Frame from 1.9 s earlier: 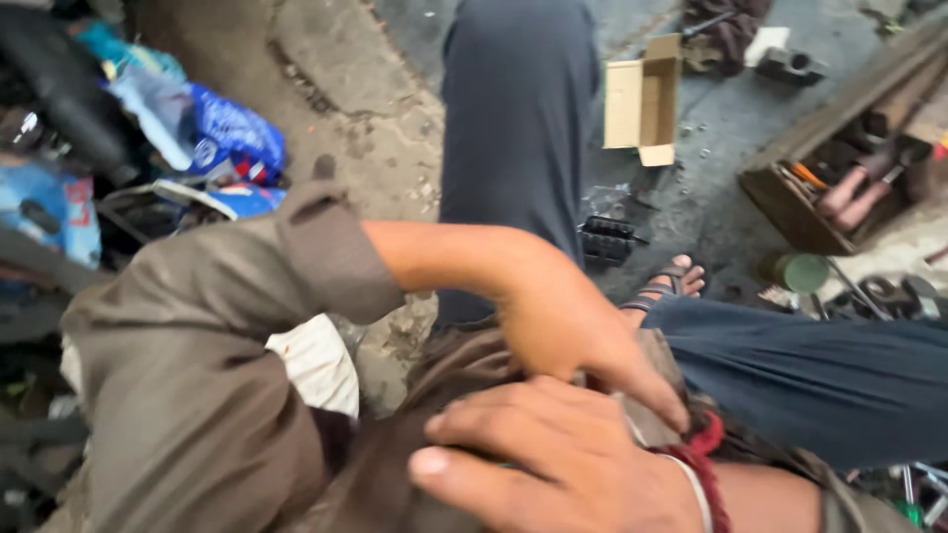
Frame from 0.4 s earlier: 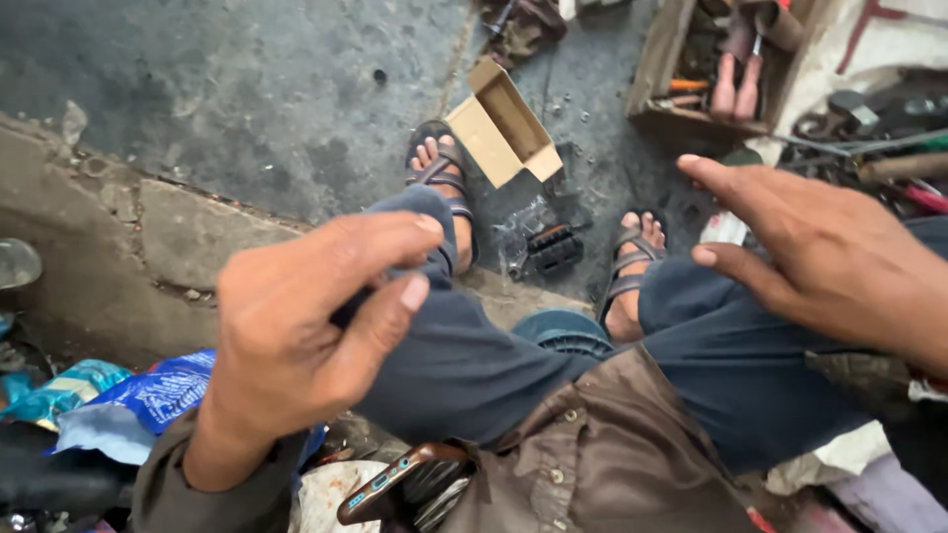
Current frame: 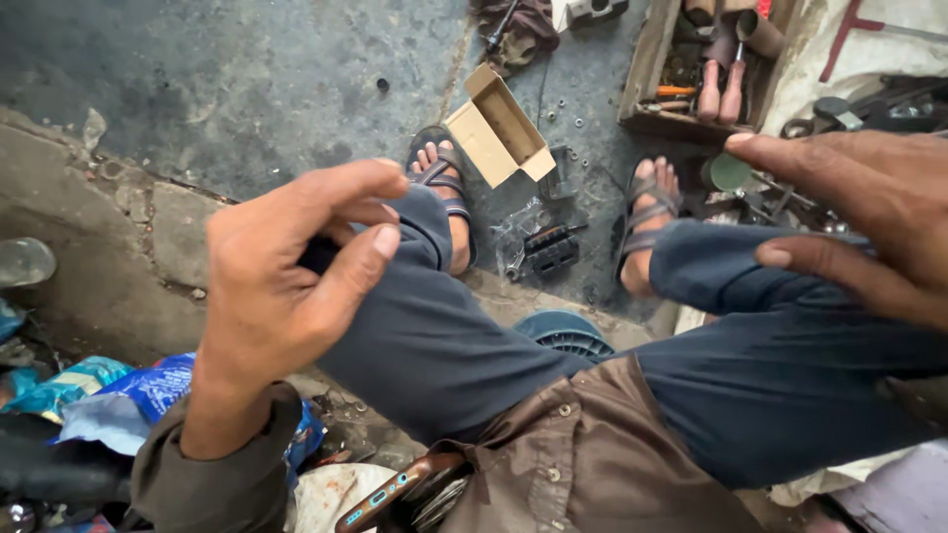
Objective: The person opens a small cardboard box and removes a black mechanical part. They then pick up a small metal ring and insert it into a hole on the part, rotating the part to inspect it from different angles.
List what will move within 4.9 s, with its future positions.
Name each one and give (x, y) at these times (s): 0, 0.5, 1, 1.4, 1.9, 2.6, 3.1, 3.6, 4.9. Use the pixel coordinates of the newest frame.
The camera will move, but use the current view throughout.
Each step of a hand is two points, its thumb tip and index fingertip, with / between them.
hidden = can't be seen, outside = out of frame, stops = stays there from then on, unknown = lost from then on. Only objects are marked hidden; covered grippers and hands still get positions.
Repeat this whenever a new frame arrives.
small cardboard box with green print: (501, 126) (501, 126) (501, 126) (443, 169) (397, 164) (413, 129) (440, 148) (430, 150) (455, 147)
left hand: (385, 227)/(384, 170) (209, 260)/(163, 203) (380, 155)/(360, 129) (412, 173)/(405, 154) (356, 175)/(349, 154) (371, 135)/(365, 113) (413, 144)/(415, 122) (421, 138)/(419, 115) (447, 124)/(448, 98)
right hand: (766, 252)/(737, 138) (678, 229)/(638, 150) (662, 240)/(620, 179) (672, 224)/(630, 155) (672, 225)/(632, 157) (667, 222)/(639, 168) (482, 154)/(466, 145) (456, 142)/(465, 130) (479, 143)/(471, 113)

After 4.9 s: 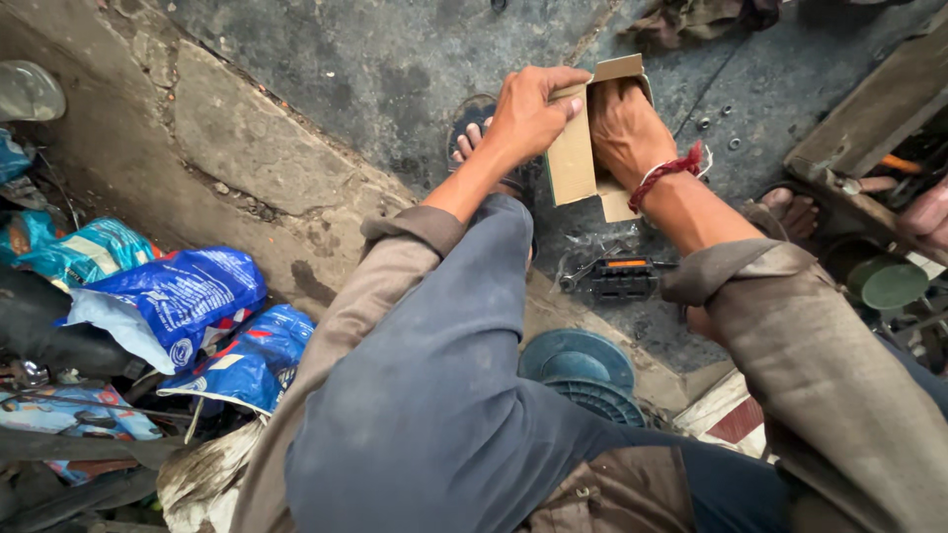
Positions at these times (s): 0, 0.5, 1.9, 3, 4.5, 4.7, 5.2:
right hand: (605, 126)/(603, 90) (599, 127)/(601, 95) (596, 128)/(600, 107) (639, 225)/(645, 210) (610, 145)/(621, 137) (594, 131)/(601, 108) (588, 123)/(597, 106)

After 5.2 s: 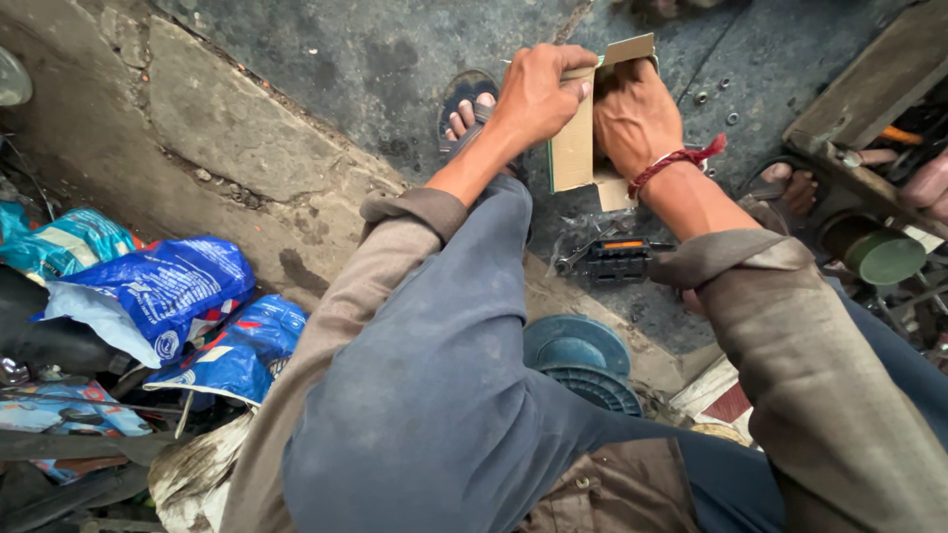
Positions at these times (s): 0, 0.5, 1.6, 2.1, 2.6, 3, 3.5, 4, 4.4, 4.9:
right hand: (603, 111)/(612, 94) (602, 116)/(615, 87) (584, 261)/(582, 249) (602, 274)/(587, 251) (603, 135)/(615, 131) (590, 113)/(599, 99) (595, 122)/(605, 115) (595, 119)/(603, 102) (593, 117)/(598, 92) (588, 283)/(589, 273)

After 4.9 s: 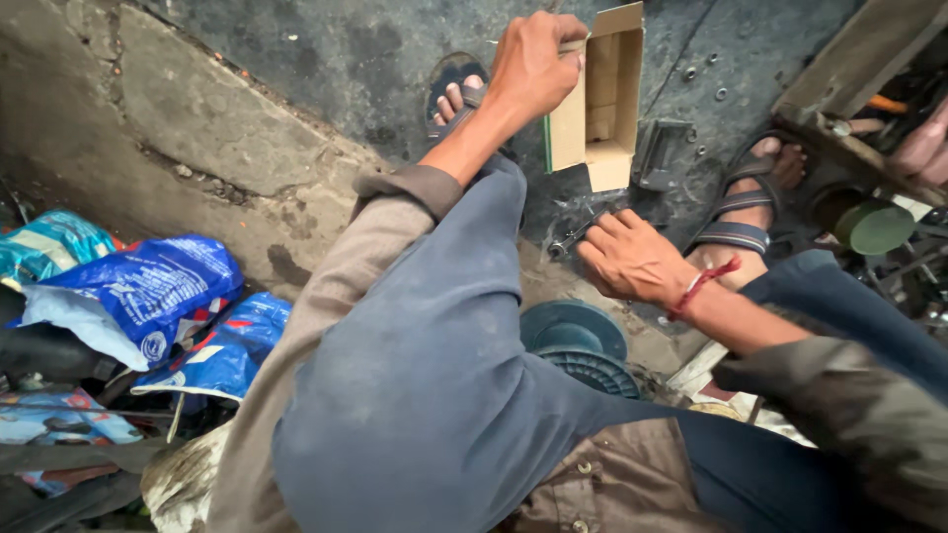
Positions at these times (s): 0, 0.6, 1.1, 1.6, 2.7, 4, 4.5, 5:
small cardboard box with green print: (597, 99) (607, 87) (614, 87) (598, 102) (604, 98) (603, 101) (600, 101) (593, 108)
left hand: (578, 53)/(584, 25) (592, 44)/(598, 19) (594, 48)/(602, 18) (589, 53)/(597, 25) (599, 49)/(605, 20) (594, 56)/(603, 25) (591, 59)/(598, 28) (584, 65)/(590, 36)
right hand: (594, 260)/(595, 250) (590, 245)/(590, 230) (616, 203)/(605, 193) (603, 97)/(611, 98) (609, 94)/(620, 106) (611, 95)/(622, 89) (607, 98)/(616, 92) (601, 106)/(608, 104)

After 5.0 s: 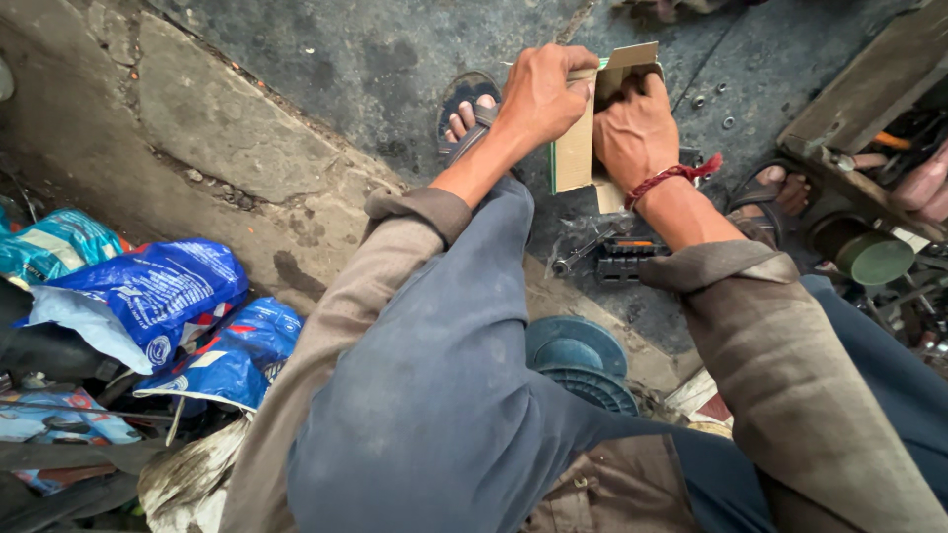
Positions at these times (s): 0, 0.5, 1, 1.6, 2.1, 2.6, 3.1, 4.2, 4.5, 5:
small cardboard box with green print: (595, 124) (591, 119) (608, 114) (572, 124) (571, 125) (587, 117) (629, 108) (615, 113) stops
left hand: (589, 83)/(595, 55) (583, 80)/(590, 56) (589, 76)/(597, 49) (555, 83)/(558, 54) (552, 84)/(555, 56) (568, 75)/(574, 43) (584, 69)/(600, 42) (596, 58)/(610, 38) stops
right hand: (601, 123)/(608, 121) (600, 122)/(607, 99) (596, 264)/(597, 250) (579, 251)/(582, 240) (575, 263)/(580, 250) (594, 287)/(572, 258) (575, 280)/(558, 253) (608, 88)/(628, 87) (604, 86)/(628, 81) (597, 79)/(626, 76)

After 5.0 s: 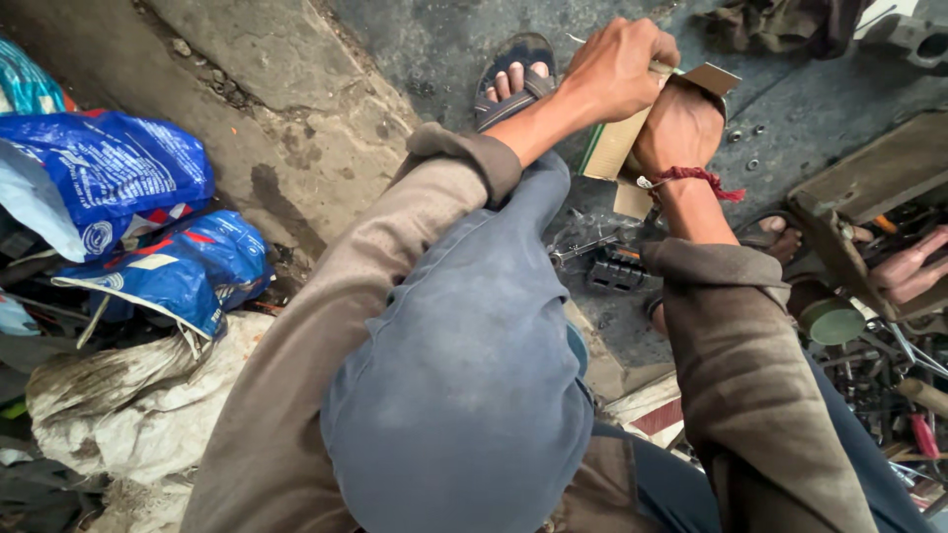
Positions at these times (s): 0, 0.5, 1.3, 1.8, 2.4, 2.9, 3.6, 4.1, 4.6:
small cardboard box with green print: (640, 138) (643, 138) (649, 129) (594, 86) (585, 73) (586, 71) stops
black bicycle pedal with orange reflector: (618, 269) (618, 269) (618, 269) (618, 269) (618, 269) (618, 269) (620, 255) (643, 256) (657, 197)
left hand: (654, 77)/(672, 60) (649, 80)/(667, 62) (631, 85)/(639, 60) (541, 63)/(544, 33) (501, 47)/(500, 34) unknown
right hand: (634, 99)/(661, 101) (625, 128)/(642, 130) (737, 138)/(748, 134) (641, 222)/(650, 222) (620, 230)/(630, 229) (618, 259)/(605, 231) (634, 285)/(624, 233) (648, 293)/(672, 222) (641, 257)/(707, 164)

